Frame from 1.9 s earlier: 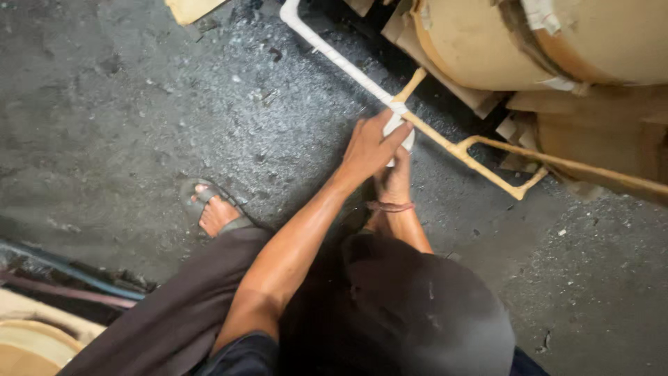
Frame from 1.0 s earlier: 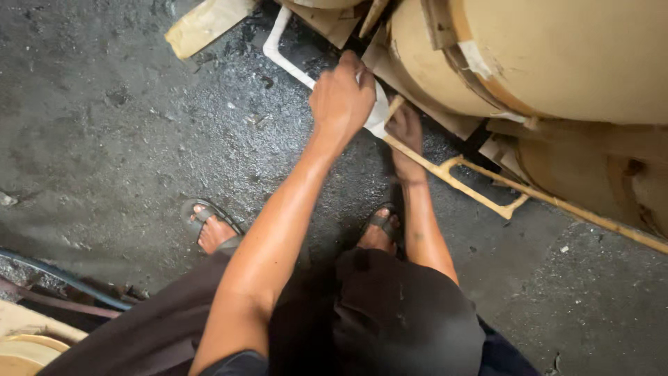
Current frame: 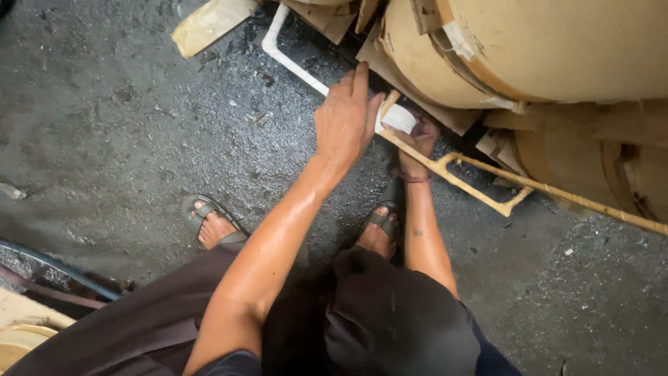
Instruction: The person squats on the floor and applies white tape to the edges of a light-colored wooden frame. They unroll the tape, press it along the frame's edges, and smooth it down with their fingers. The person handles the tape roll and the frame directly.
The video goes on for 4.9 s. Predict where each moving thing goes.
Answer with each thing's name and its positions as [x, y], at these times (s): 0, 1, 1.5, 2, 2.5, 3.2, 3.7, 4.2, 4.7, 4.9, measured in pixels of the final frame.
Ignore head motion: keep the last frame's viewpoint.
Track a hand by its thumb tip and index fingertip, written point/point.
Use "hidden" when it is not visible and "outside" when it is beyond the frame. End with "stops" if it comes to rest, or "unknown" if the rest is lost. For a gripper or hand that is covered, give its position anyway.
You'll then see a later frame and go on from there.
white tape roll: [398, 119] [409, 113] [343, 72] [350, 77] [404, 116] [385, 104] [365, 84] [402, 119] [415, 125] [410, 121]
left hand: [383, 98]/[364, 65] [391, 115]/[401, 93] [331, 66]/[334, 58] [338, 67]/[338, 69] [372, 106]/[363, 98] [364, 102]/[382, 84] [356, 95]/[348, 63] [390, 108]/[382, 109] [403, 116]/[408, 101] [416, 132]/[431, 118]
right hand: [389, 125]/[408, 104] [438, 134]/[416, 106] [355, 105]/[363, 82] [344, 100]/[356, 77] [403, 125]/[424, 103] [391, 129]/[395, 109] [363, 105]/[372, 87] [394, 126]/[410, 104] [408, 132]/[421, 113] [405, 126]/[409, 111]

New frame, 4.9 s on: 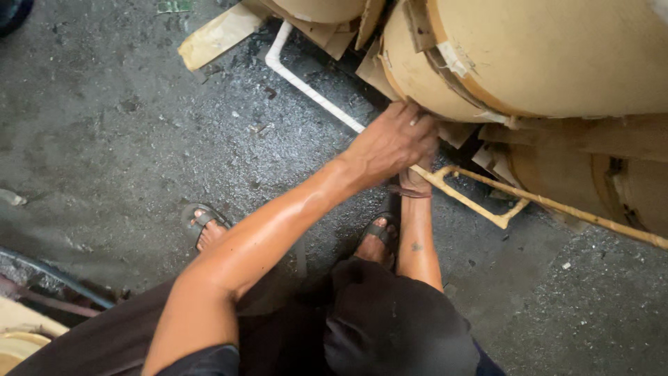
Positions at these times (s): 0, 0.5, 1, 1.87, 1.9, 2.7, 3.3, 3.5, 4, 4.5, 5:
white tape roll: [406, 133] [383, 122] [366, 102] [414, 137] [414, 136] [407, 127] [346, 95] [356, 93] [387, 113] [407, 127] [410, 132]
left hand: [411, 146]/[426, 132] [366, 116]/[386, 101] [352, 97]/[352, 84] [392, 112]/[384, 107] [392, 116]/[386, 108] [414, 166]/[429, 141] [328, 95]/[340, 78] [346, 98]/[340, 81] [389, 116]/[383, 116] [390, 114]/[385, 117] [377, 154]/[382, 153]
right hand: [403, 136]/[407, 121] [383, 136]/[391, 117] [367, 120]/[372, 104] [401, 143]/[419, 122] [400, 145]/[422, 124] [410, 132]/[424, 121] [359, 121]/[363, 98] [362, 115]/[367, 101] [392, 115]/[402, 104] [400, 129]/[416, 113] [396, 139]/[411, 128]

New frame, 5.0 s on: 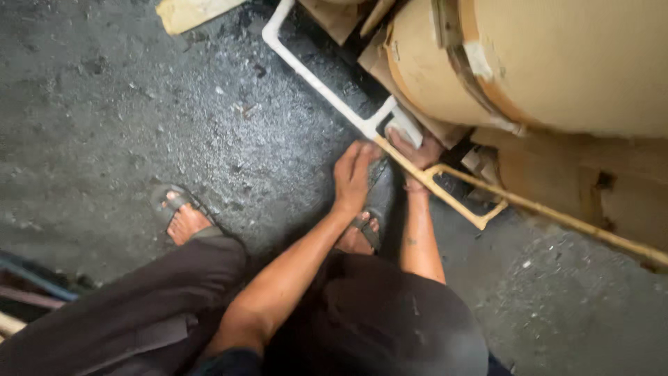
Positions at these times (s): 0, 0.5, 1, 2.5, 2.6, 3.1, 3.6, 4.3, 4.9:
white tape roll: [405, 127] [429, 123] hidden [414, 158] [409, 150] [353, 99] [339, 90] [359, 130] [368, 149]
left hand: [372, 146]/[378, 146] [414, 116]/[412, 103] [424, 112]/[423, 104] [397, 166]/[414, 149] [389, 155]/[406, 138] [327, 101]/[340, 82] [317, 98]/[321, 82] [337, 114]/[333, 105] [366, 128]/[369, 129]
right hand: [390, 132]/[406, 123] [415, 124]/[428, 114] [421, 127]/[433, 121] [396, 152]/[415, 140] [388, 150]/[408, 134] [353, 124]/[366, 108] [335, 111]/[343, 99] [346, 135]/[368, 132] [360, 139]/[375, 148]

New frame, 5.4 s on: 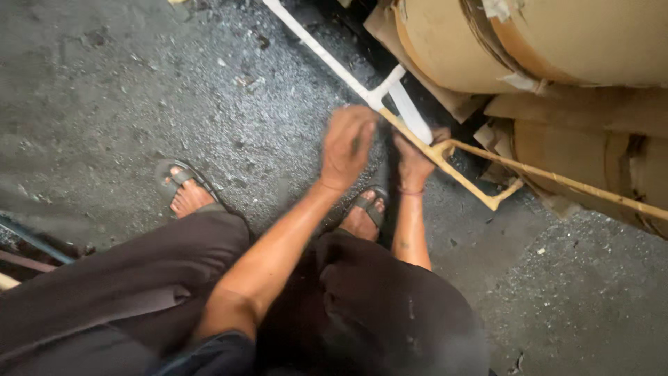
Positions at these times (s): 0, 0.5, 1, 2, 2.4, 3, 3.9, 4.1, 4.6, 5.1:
white tape roll: [420, 132] [431, 139] [431, 130] [367, 63] hidden hidden [337, 114] [360, 102] [308, 81] [301, 83]
left hand: [381, 125]/[381, 115] [418, 135]/[432, 121] [404, 132]/[425, 114] [365, 75]/[349, 51] [454, 150]/[458, 138] [215, 215]/[196, 199] [325, 134]/[323, 104] [357, 123]/[349, 96] [298, 89]/[291, 64] [312, 100]/[299, 84]
right hand: [396, 127]/[423, 134] [405, 124]/[429, 123] [405, 131]/[435, 124] [366, 92]/[381, 77] [284, 98]/[297, 70] [165, 205]/[155, 168] [122, 225]/[112, 187] [125, 161]/[121, 128] [313, 81]/[297, 65] [283, 104]/[312, 77]

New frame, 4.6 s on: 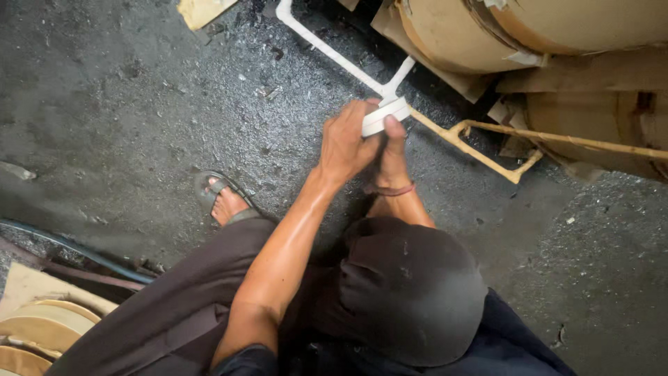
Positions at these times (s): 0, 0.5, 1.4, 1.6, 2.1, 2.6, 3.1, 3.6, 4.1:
white tape roll: [384, 117] [366, 116] [334, 121] [351, 129] [368, 109] [388, 82] [391, 67] [408, 118] [386, 123]
left hand: [375, 125]/[372, 103] [376, 130]/[364, 116] [347, 134]/[352, 114] [365, 140]/[359, 116] [356, 125]/[355, 98] [373, 77]/[379, 62] [377, 62]/[389, 41] [389, 112]/[408, 122] [403, 132]/[397, 113]
right hand: [392, 118]/[368, 101] [351, 135]/[374, 109] [363, 144]/[374, 120] [372, 139]/[378, 116] [355, 122]/[380, 91] [381, 145]/[401, 137] [380, 74]/[416, 51] [388, 127]/[427, 95] [369, 148]/[410, 116]

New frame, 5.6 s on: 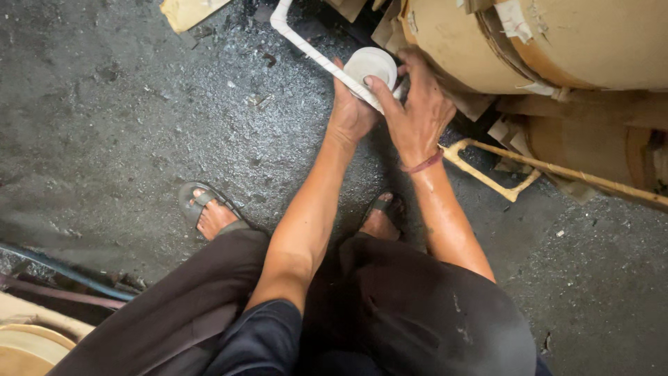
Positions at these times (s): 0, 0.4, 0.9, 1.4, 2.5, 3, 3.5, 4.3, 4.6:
white tape roll: [369, 73] [382, 82] [427, 108] [430, 107] [397, 115] [394, 128] [470, 156] [438, 125] [410, 101]
left hand: [332, 61]/[380, 56] [341, 65]/[379, 67] [407, 139]/[410, 104] [411, 125]/[415, 90] [401, 137]/[386, 99] [418, 159]/[429, 131] [471, 165]/[482, 139] [461, 144]/[467, 135] [396, 123]/[392, 111]
right hand: [366, 81]/[399, 60] [377, 95]/[401, 75] [416, 117]/[438, 95] [421, 116]/[444, 93] [399, 117]/[388, 114] [405, 132]/[379, 123] [430, 150]/[430, 124] [409, 127]/[415, 115] [413, 115]/[421, 101]

